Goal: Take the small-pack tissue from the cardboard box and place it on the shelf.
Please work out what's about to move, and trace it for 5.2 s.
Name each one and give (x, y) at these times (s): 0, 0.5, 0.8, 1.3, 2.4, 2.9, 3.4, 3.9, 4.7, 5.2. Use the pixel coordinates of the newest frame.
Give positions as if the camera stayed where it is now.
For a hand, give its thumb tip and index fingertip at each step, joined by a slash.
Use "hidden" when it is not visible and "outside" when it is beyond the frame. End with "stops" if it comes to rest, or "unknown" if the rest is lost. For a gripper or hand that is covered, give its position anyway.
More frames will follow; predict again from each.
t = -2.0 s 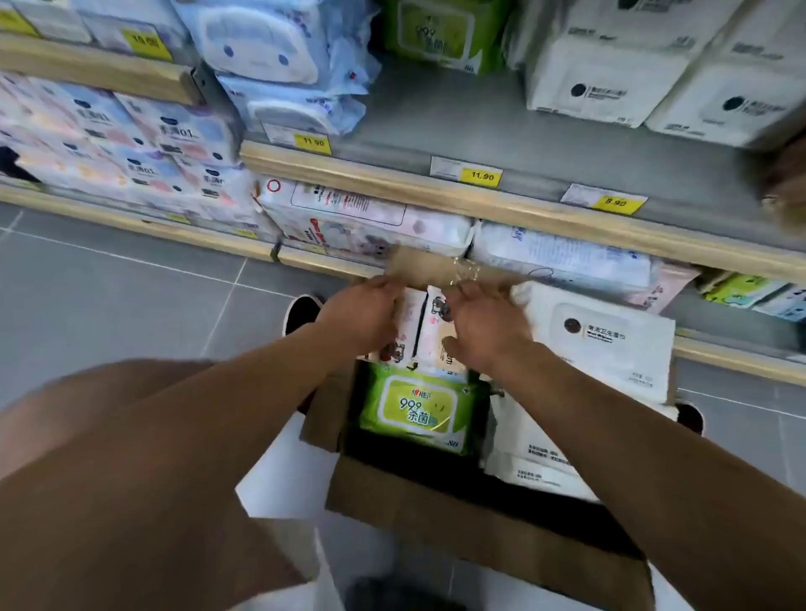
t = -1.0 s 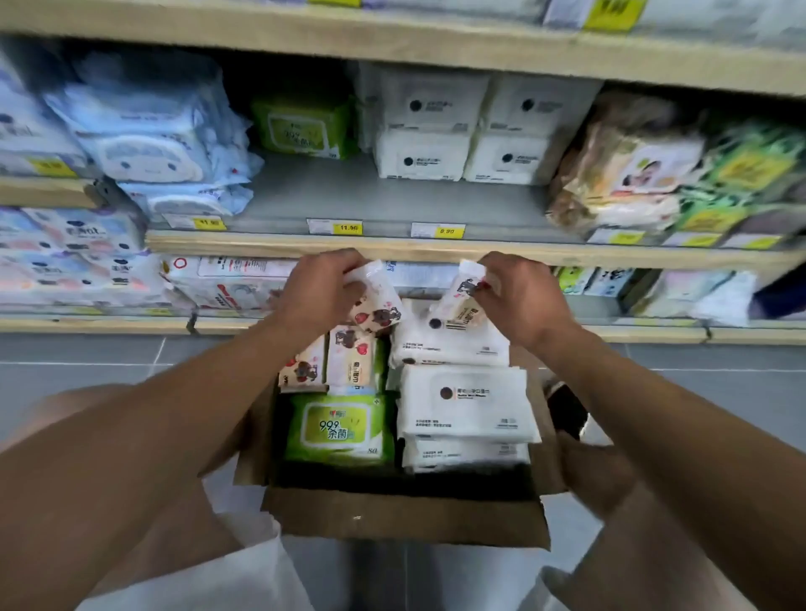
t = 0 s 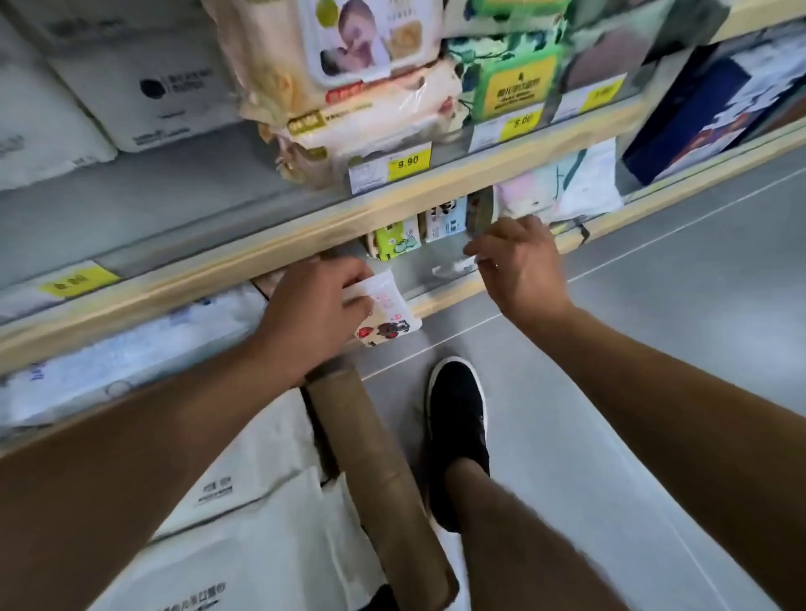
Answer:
small cream cartoon tissue pack: (382, 310) (389, 306) (391, 307) (388, 309) (417, 253) (412, 240) (416, 236) (416, 233) (400, 237) (400, 237)
small cream cartoon tissue pack: (456, 267) (446, 246) (443, 242) (444, 223) stops
left hand: (371, 298)/(374, 285) (384, 293)/(383, 287) (386, 293)/(385, 287) (385, 295)/(384, 290) (411, 243)/(411, 235) (397, 250)/(395, 225) (420, 263)/(429, 209) (422, 247)/(408, 195) (400, 426)/(394, 319) outside
right hand: (487, 256)/(474, 251) (467, 248)/(460, 238) (465, 237)/(460, 227) (457, 260)/(450, 203) (468, 293)/(462, 242) (463, 298)/(455, 252) (452, 302)/(450, 255) (449, 307)/(450, 256) (470, 383)/(462, 264) outside

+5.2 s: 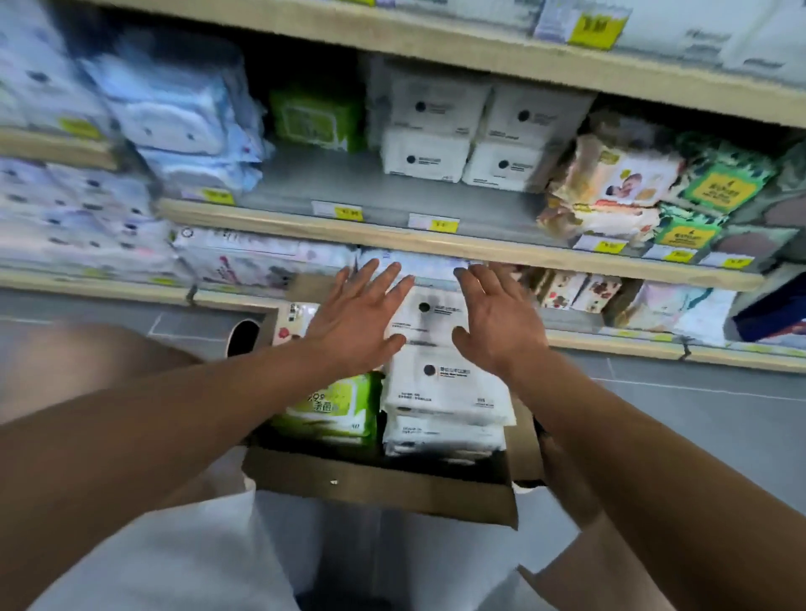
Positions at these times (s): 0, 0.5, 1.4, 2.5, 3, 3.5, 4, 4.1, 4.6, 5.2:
small cream cartoon tissue pack: (293, 324) (293, 324) (292, 333) (582, 306) (570, 313) (564, 309) (567, 311) (568, 311) (578, 301) (577, 299)
small cream cartoon tissue pack: (344, 322) (344, 322) (332, 326) (640, 334) (606, 314) (588, 315) (598, 300) stops
left hand: (404, 331)/(408, 270) (294, 327)/(292, 280) (281, 312)/(289, 302) (579, 295)/(588, 289) (566, 310)/(570, 301) (561, 303)/(565, 295) (563, 306)/(568, 299) (564, 305)/(569, 298) (570, 304)/(575, 297) (575, 297)/(586, 276)
right hand: (458, 323)/(460, 263) (340, 329)/(333, 287) (338, 305)/(336, 294) (671, 337)/(665, 330) (632, 324)/(628, 316) (608, 319)/(605, 315) (598, 313)/(614, 287) (590, 318)/(613, 287) (588, 338)/(607, 311) (580, 343)/(599, 317)

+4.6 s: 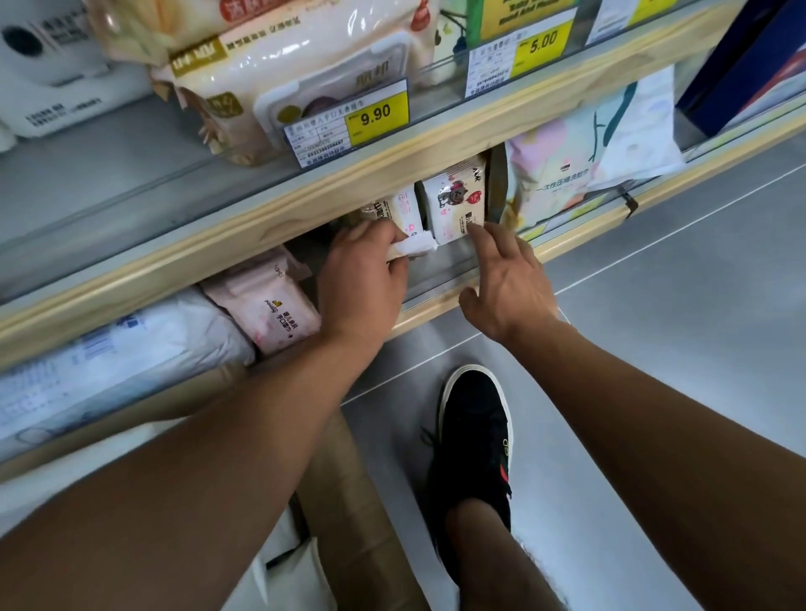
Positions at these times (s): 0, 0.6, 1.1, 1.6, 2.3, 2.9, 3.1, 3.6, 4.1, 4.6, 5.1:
small cream cartoon tissue pack: (411, 246) (418, 229) (416, 234) (400, 233) stops
left hand: (397, 261)/(397, 245) (411, 232)/(407, 183) (394, 244)/(412, 216) (444, 308)/(428, 257) (437, 300)/(422, 252) outside/(50, 572) outside outside outside outside unknown
right hand: (469, 291)/(476, 224) (458, 308)/(467, 243) (453, 320)/(462, 264) (449, 329)/(456, 279) (456, 337)/(462, 271) outside/(190, 507) outside outside outside outside outside

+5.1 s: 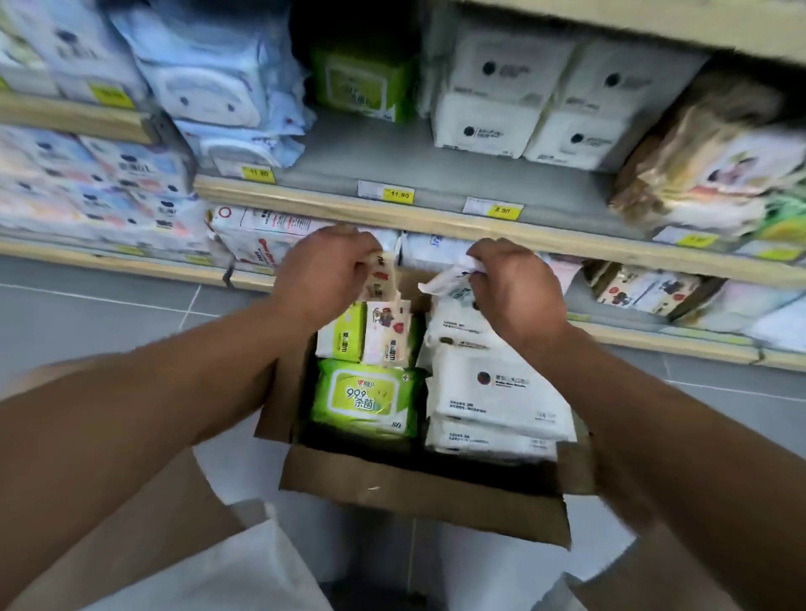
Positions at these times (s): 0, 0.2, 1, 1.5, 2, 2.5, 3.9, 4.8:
small peach cartoon tissue pack: (379, 277) (481, 263) (654, 324) (631, 320) (624, 323) (628, 318) (631, 289) (631, 289)
small blue panda tissue pack: (452, 282) (558, 278) (709, 325) (657, 317) (660, 311) (665, 297) stops
left hand: (367, 265)/(375, 253) (463, 248)/(480, 233) (651, 317)/(658, 305) (625, 312)/(635, 305) (621, 314)/(629, 309) (629, 308)/(636, 301) (630, 334)/(642, 299) (381, 326)/(378, 286)
right hand: (481, 270)/(471, 253) (599, 267)/(590, 261) (745, 336)/(738, 329) (676, 321)/(674, 315) (683, 315)/(678, 306) (671, 320)/(682, 280) (648, 352)/(666, 317) (442, 341)/(440, 292)

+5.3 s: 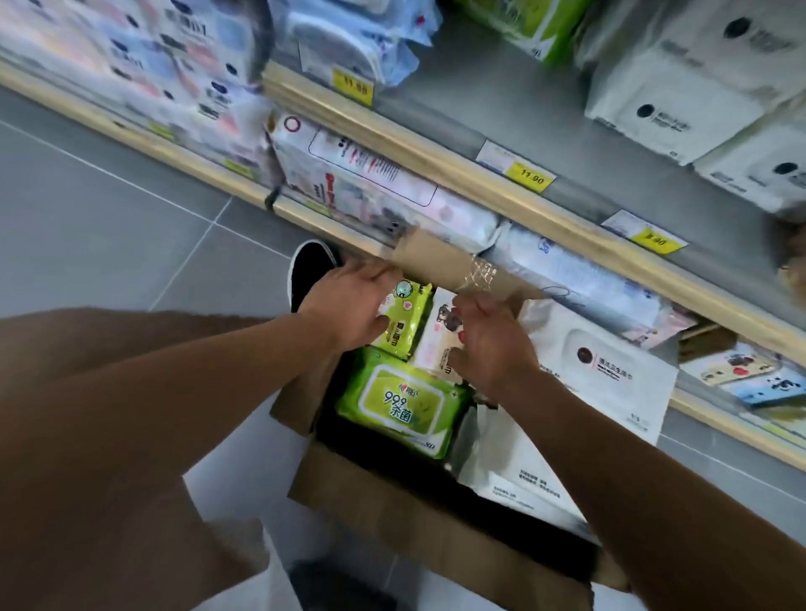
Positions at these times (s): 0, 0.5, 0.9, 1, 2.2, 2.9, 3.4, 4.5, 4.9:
small green tissue pack: (403, 317) (405, 318) (403, 327) (413, 332) (769, 406) (718, 374) (735, 373) (729, 368) (729, 368)
small cream cartoon tissue pack: (441, 334) (438, 340) (469, 345) (502, 333) (790, 438) (743, 380) (763, 390) stops
left hand: (384, 319)/(399, 268) (384, 301)/(402, 274) (395, 298)/(407, 281) (416, 304)/(424, 285) (781, 408)/(794, 402) (732, 373)/(752, 362) (744, 386)/(761, 362) (434, 354)/(446, 303) (397, 319)/(409, 282)
right hand: (454, 353)/(457, 303) (454, 333)/(459, 294) (496, 339)/(491, 313) (535, 345)/(534, 324) outside (791, 402)/(799, 391) (778, 427)/outside (506, 400)/(521, 339) (442, 360)/(457, 321)

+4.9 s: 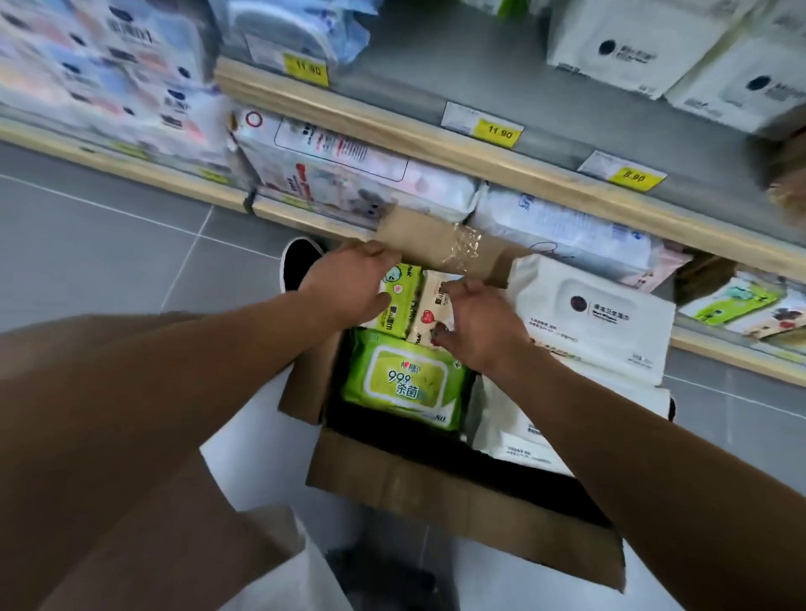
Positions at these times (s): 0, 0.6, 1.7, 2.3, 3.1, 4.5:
small green tissue pack: (395, 300) (397, 299) outside (783, 355) (802, 326) outside
small peach cartoon tissue pack: (433, 310) (425, 309) outside outside outside outside
left hand: (387, 297)/(394, 259) (392, 285)/(393, 260) outside (751, 345)/(765, 335) (758, 320)/(771, 309) (655, 361)/(663, 307)
right hand: (438, 330)/(448, 290) (435, 323)/(443, 274) outside outside (782, 359)/outside (693, 402)/(724, 337)

